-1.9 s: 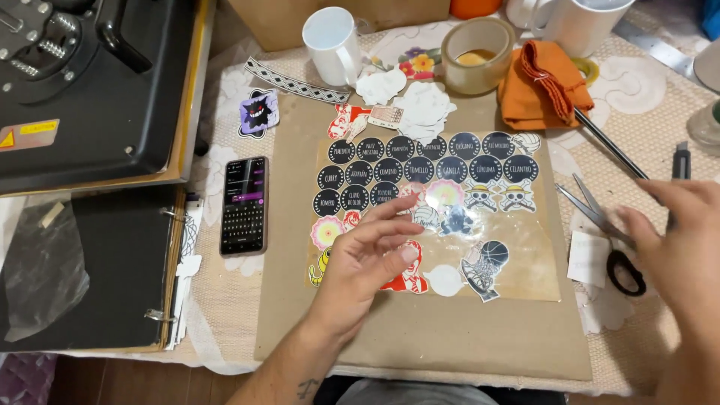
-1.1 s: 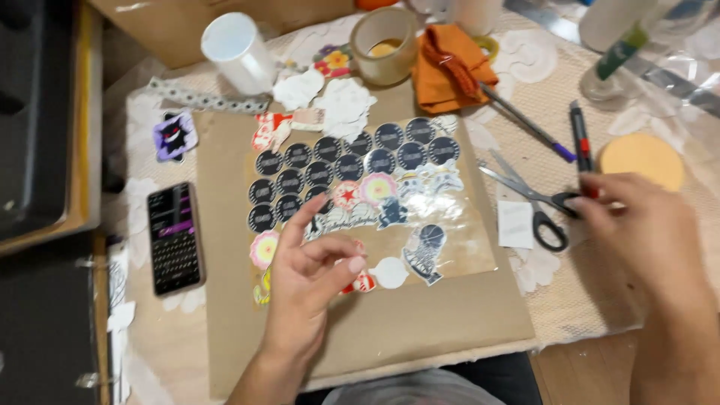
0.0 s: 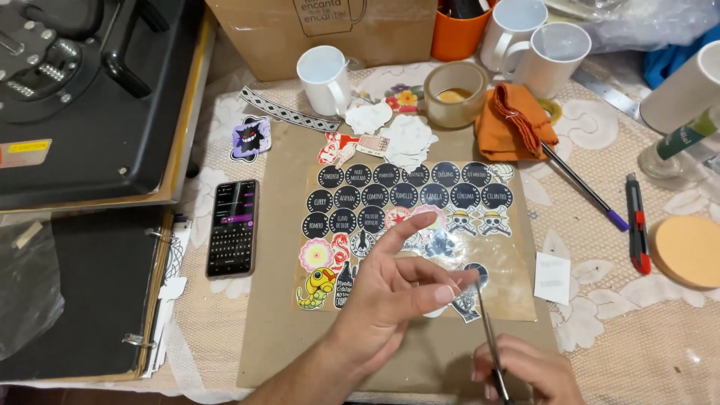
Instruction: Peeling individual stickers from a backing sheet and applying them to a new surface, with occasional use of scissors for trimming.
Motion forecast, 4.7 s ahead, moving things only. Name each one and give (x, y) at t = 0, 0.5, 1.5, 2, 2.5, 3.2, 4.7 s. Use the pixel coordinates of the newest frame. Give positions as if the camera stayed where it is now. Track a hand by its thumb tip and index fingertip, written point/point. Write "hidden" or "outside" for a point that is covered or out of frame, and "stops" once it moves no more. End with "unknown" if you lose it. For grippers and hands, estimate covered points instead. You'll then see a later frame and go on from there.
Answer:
black-handled scissors: (492, 343) (488, 340) (488, 319) (482, 314) (581, 264) stops
basketball hoop sticker: (471, 292) (471, 292) (471, 292) (471, 292) (471, 292) (467, 288) (482, 319)
left hand: (447, 293)/(434, 220) (452, 287)/(437, 220) (448, 268)/(394, 171) (439, 254)/(384, 164) (430, 269)/(373, 180) (406, 281)/(347, 199) (459, 293)/(426, 211)
right hand: (484, 386)/(471, 379) (460, 393)/(476, 378) (490, 318)/(503, 307) (502, 321)/(506, 301) (585, 303)/(600, 258) (472, 293)/(481, 267) (506, 326)/(498, 326)

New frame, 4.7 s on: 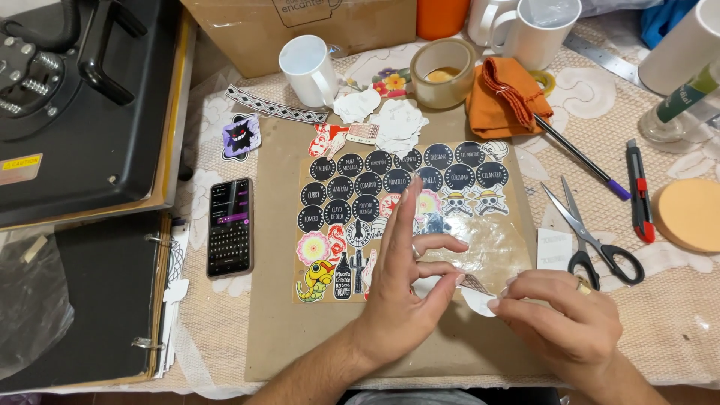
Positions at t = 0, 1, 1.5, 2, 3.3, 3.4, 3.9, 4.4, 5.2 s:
basketball hoop sticker: (479, 299) (483, 297) (487, 280) (492, 270) (485, 298) (484, 294) (498, 242) stops
rectangular ticket sticker: (470, 281) (428, 274) (422, 278) stops
left hand: (456, 275)/(414, 195) (422, 261)/(402, 178) (421, 260)/(332, 155) (490, 304)/(425, 164) (487, 275)/(424, 159) (470, 257)/(401, 154) (444, 280)/(410, 187) (439, 281)/(393, 186) (453, 285)/(406, 189)
right hand: (505, 305)/(498, 305) (524, 348)/(502, 337) (513, 329)/(500, 319) (504, 324)/(499, 312) (505, 349)/(492, 339) (492, 346)/(489, 340) (485, 286)/(483, 270) (481, 271)/(480, 271) (484, 283)/(483, 277)

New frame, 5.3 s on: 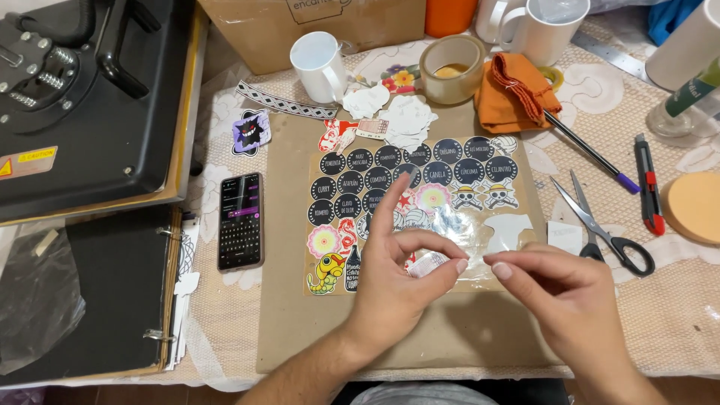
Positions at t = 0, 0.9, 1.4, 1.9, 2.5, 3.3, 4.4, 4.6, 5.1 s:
black-handled scissors: (595, 228) (590, 256) (517, 315) (516, 314) (508, 296) (610, 239) (612, 245) stops
rectangular ticket sticker: (428, 264) (428, 264) (428, 264) (428, 264) (428, 264) (428, 264) (427, 242) (429, 257) (438, 267)
left hand: (465, 261)/(405, 176) (467, 256)/(423, 184) (493, 277)/(448, 192) (494, 272)/(452, 191) (467, 246)/(404, 137) (394, 241)/(322, 174) (392, 265)/(323, 196) (401, 265)/(334, 192) (431, 266)/(362, 187)
right hand: (497, 271)/(488, 263) (593, 295)/(604, 245) (477, 378)/(488, 341) (474, 365)/(492, 336) (523, 291)/(522, 282) (614, 272)/(626, 235) (445, 251)/(433, 230) (452, 261)/(437, 224) (460, 276)/(454, 225)

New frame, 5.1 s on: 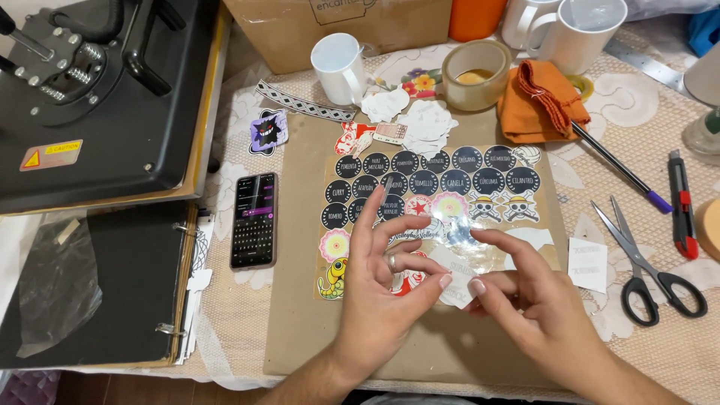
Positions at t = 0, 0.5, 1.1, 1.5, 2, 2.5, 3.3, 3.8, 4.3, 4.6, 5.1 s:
rectangular ticket sticker: (454, 277) (452, 282) (484, 284) stops
round black-and-white logo sticker: hidden hidden hidden hidden hidden hidden (390, 100) (431, 228) (469, 203) (479, 192) (470, 188)
large black-and-white illustrated sticker: (385, 105) (385, 105) (385, 105) (385, 105) (385, 105) (385, 105) (380, 100) (400, 240) (399, 137) (429, 123) (420, 122)
left hand: (448, 277)/(381, 192) (460, 293)/(377, 200) (449, 300)/(439, 224) (461, 302)/(444, 231) (444, 274)/(391, 201) (362, 211)/(312, 183) (358, 213)/(311, 184) (367, 250)/(311, 226) (399, 143)/(359, 77) (422, 108)/(399, 43) (455, 205)/(429, 152)
right hand: (477, 288)/(473, 235) (480, 309)/(484, 257) (524, 275)/(520, 260) (483, 303)/(478, 263) (482, 289)/(475, 282) (405, 145)/(401, 104) (400, 98)/(401, 64) (464, 280)/(456, 264) (492, 214)/(531, 185) (504, 193)/(540, 157) (496, 193)/(527, 168)

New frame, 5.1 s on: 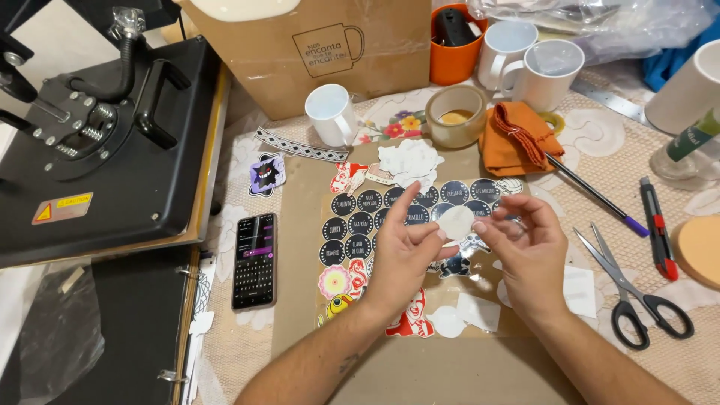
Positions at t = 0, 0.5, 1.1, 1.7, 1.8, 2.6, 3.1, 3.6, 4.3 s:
round black-and-white logo sticker: (456, 222) (467, 234) (473, 238) (472, 242) (474, 242) (474, 283) stops
left hand: (443, 238)/(416, 189) (456, 244)/(425, 205) (462, 252)/(429, 211) (461, 262)/(427, 214) (460, 264)/(424, 216) (445, 277)/(449, 255) (449, 305)/(460, 291) (458, 328)/(455, 323) (429, 311)/(432, 303)
right hand: (480, 224)/(507, 200) (475, 243)/(472, 242) (475, 243)/(477, 240) (468, 251)/(476, 242) (470, 250)/(488, 230) (486, 267)/(484, 236) (472, 312)/(474, 307) (478, 336)/(476, 324) (653, 320)/(652, 285)

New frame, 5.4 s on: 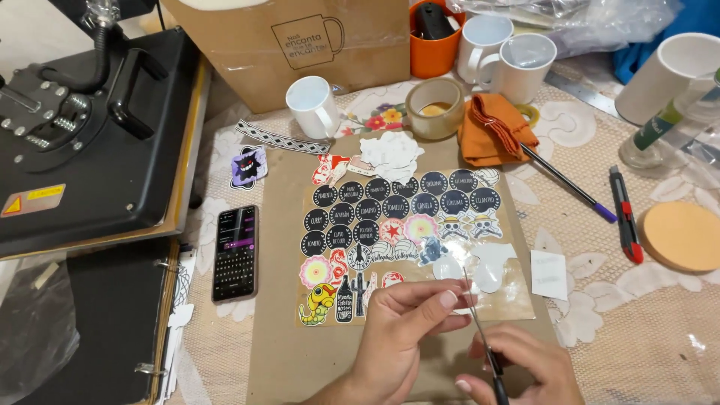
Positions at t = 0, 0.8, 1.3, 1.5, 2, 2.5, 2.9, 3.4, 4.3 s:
black-handled scissors: (485, 343) (489, 332) (480, 311) (479, 310) (479, 304) (611, 260) (610, 259) (603, 256) (577, 246)
round black-and-white logo sticker: (449, 269) (449, 269) (449, 269) (449, 269) (449, 269) (446, 267) (448, 262) (449, 252) (381, 267)
left hand: (452, 296)/(461, 287) (458, 299)/(466, 287) (446, 280)/(446, 267) (443, 272)/(444, 268) (431, 273)/(412, 246) (422, 271)/(446, 268) (433, 270)/(456, 266) (431, 268)/(430, 214) (377, 261)/(359, 194)
right hand: (454, 379)/(475, 359) (464, 350)/(474, 356) (496, 324)/(490, 311) (510, 326)/(493, 305) (485, 333)/(490, 306) (614, 292)/(625, 252) (612, 289)/(625, 254) (610, 288)/(621, 251) (397, 260)/(391, 252)

